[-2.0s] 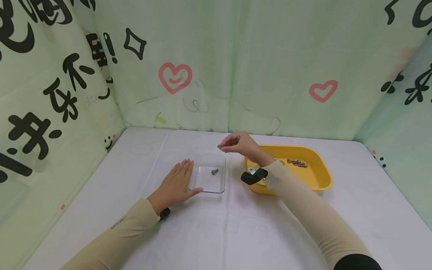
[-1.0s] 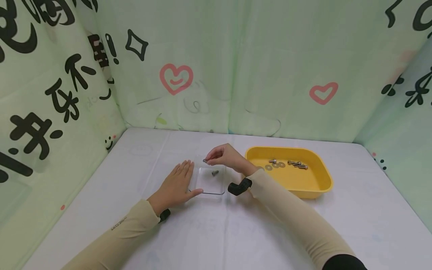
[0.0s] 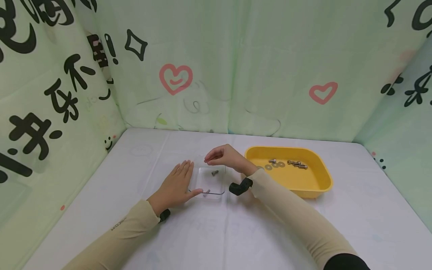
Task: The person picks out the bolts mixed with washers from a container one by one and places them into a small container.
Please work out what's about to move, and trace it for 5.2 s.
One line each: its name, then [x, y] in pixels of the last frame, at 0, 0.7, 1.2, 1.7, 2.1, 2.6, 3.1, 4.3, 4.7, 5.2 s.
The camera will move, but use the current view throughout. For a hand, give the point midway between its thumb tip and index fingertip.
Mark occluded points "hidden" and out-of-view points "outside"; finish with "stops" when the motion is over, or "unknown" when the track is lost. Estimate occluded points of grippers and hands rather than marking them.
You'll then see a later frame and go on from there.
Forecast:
right hand: [212, 161] [221, 156] [242, 145] [267, 140] [283, 143] [284, 149] [280, 154] [277, 160] [277, 162] [276, 164]

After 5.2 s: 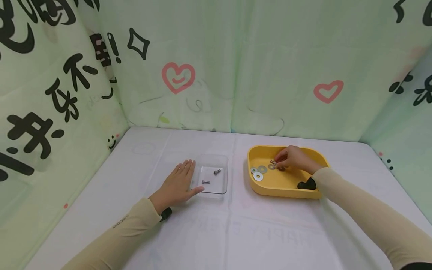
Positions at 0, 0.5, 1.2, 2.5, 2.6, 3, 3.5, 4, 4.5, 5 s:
small silver bolt: [273, 163] [272, 164] [273, 165] [273, 158] [272, 156] [272, 153] [268, 148] [260, 144] [251, 143] [245, 144]
right hand: [279, 164] [278, 166] [278, 167] [278, 158] [279, 157] [279, 154] [275, 149] [268, 146] [259, 144] [253, 146]

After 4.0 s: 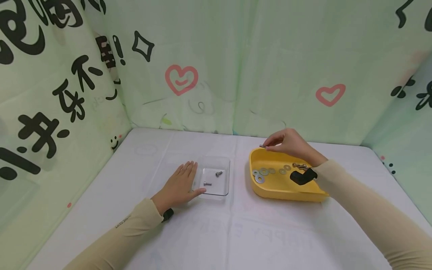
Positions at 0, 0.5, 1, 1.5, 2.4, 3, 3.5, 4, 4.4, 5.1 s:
small silver bolt: [263, 146] [254, 144] [247, 145] [237, 149] [220, 154] [212, 159] [206, 176] stops
right hand: [269, 148] [261, 146] [255, 148] [245, 151] [228, 156] [220, 160] [216, 161] [215, 159] [220, 159] [238, 154]

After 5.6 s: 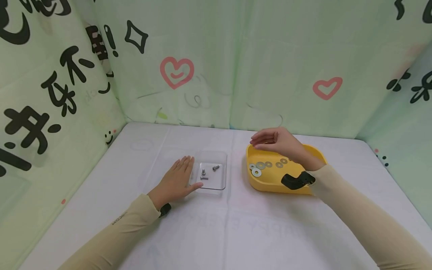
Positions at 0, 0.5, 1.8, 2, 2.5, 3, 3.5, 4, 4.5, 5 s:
right hand: [258, 144] [288, 142] [321, 157] [321, 159] [323, 165] [325, 169] unknown

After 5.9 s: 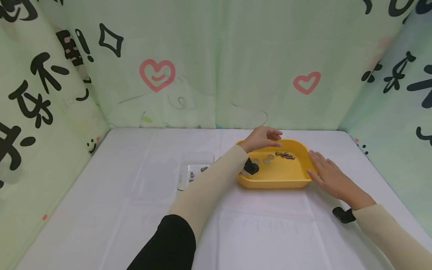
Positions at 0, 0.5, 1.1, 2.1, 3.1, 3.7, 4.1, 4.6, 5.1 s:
silver bolt: [291, 157] [291, 157] [291, 157] [295, 162] [299, 165] [300, 166] [300, 165] [302, 159] [299, 149]
left hand: [287, 141] [293, 148] [298, 155] [299, 161] [304, 161] [305, 161] [306, 160] [307, 153] [304, 145]

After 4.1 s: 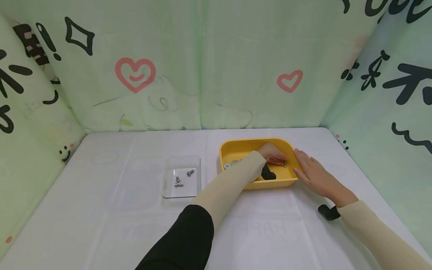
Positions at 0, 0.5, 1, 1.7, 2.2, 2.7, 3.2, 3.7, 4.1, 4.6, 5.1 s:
silver bolt: [286, 164] [287, 157] [284, 148] [275, 136] [255, 137] [230, 135] [201, 142] [181, 155] [182, 165] [182, 173] [182, 173]
left hand: [291, 158] [293, 151] [289, 143] [280, 132] [260, 132] [236, 131] [207, 138] [188, 151] [188, 160] stops

